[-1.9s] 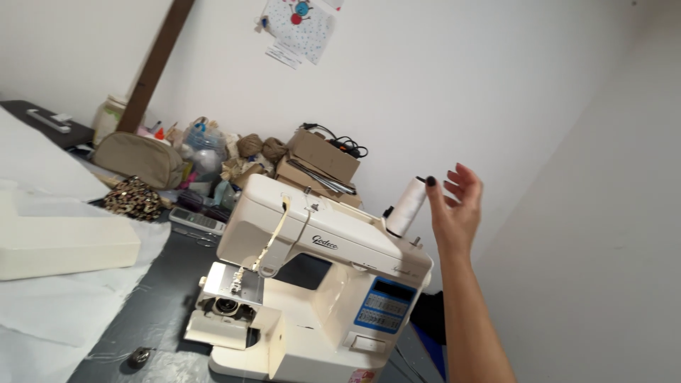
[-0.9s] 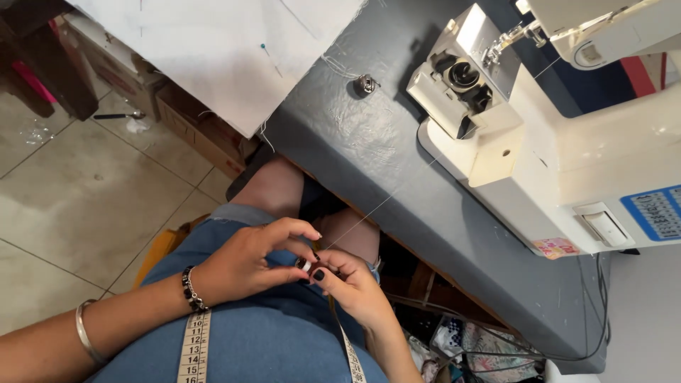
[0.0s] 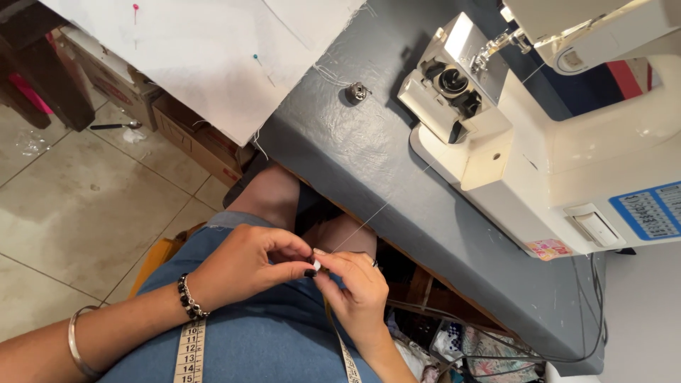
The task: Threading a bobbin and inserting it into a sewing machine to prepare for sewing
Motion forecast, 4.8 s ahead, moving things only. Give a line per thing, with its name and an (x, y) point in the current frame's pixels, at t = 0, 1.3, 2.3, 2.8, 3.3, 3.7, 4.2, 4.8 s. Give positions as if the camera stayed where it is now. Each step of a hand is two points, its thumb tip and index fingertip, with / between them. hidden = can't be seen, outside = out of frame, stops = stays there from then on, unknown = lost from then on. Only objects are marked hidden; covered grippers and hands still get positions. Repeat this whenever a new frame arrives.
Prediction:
bobbin with white thread: (316, 264) (344, 258) (369, 243) (375, 234) (390, 232) (398, 217) (418, 219) (440, 202)
left hand: (312, 271)/(312, 262) (339, 265)/(338, 258) (360, 257)/(362, 242) (365, 240)/(379, 229) (385, 238)/(402, 226) (395, 220)/(392, 224) (410, 231)/(420, 219) (432, 206)/(420, 198)
right hand: (314, 269)/(318, 256) (341, 263)/(347, 252) (365, 251)/(373, 233) (382, 244)/(377, 233) (390, 236)/(382, 223) (391, 225)/(399, 209) (399, 240)/(420, 206) (434, 211)/(444, 192)

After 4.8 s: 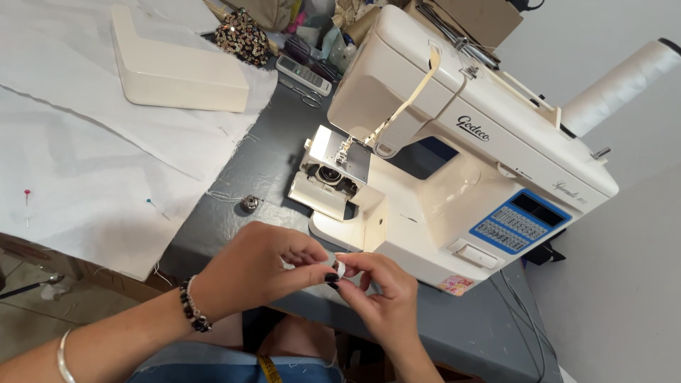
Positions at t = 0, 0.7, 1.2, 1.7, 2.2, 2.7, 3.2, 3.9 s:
bobbin with white thread: (338, 269) (350, 256) (348, 241) (341, 227) (351, 213) (322, 275) (301, 332) (305, 324)
left hand: (331, 274)/(322, 271) (342, 263)/(352, 250) (341, 258)/(338, 231) (335, 240)/(337, 227) (343, 231)/(356, 204) (316, 282)/(323, 258) (293, 339)/(287, 318) (298, 347)/(290, 302)
right hand: (338, 278)/(339, 260) (365, 260)/(358, 252) (352, 252)/(346, 235) (343, 244)/(348, 212) (356, 220)/(347, 211) (322, 284)/(322, 270) (296, 336)/(304, 323) (304, 334)/(306, 316)

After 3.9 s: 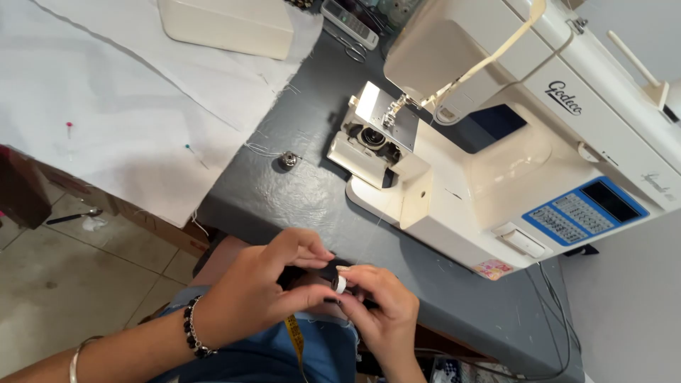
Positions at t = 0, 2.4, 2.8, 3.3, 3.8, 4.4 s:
bobbin with white thread: (339, 284) (146, 337) (162, 299) (249, 265) (316, 303) hidden
metal bobbin case: (288, 161) (288, 161) (288, 161) (304, 242) (328, 304) (356, 303)
left hand: (331, 305)/(326, 260) (104, 304)/(123, 292) (150, 302)/(162, 287) (245, 281)/(235, 256) (322, 317)/(301, 292) outside/(282, 378)

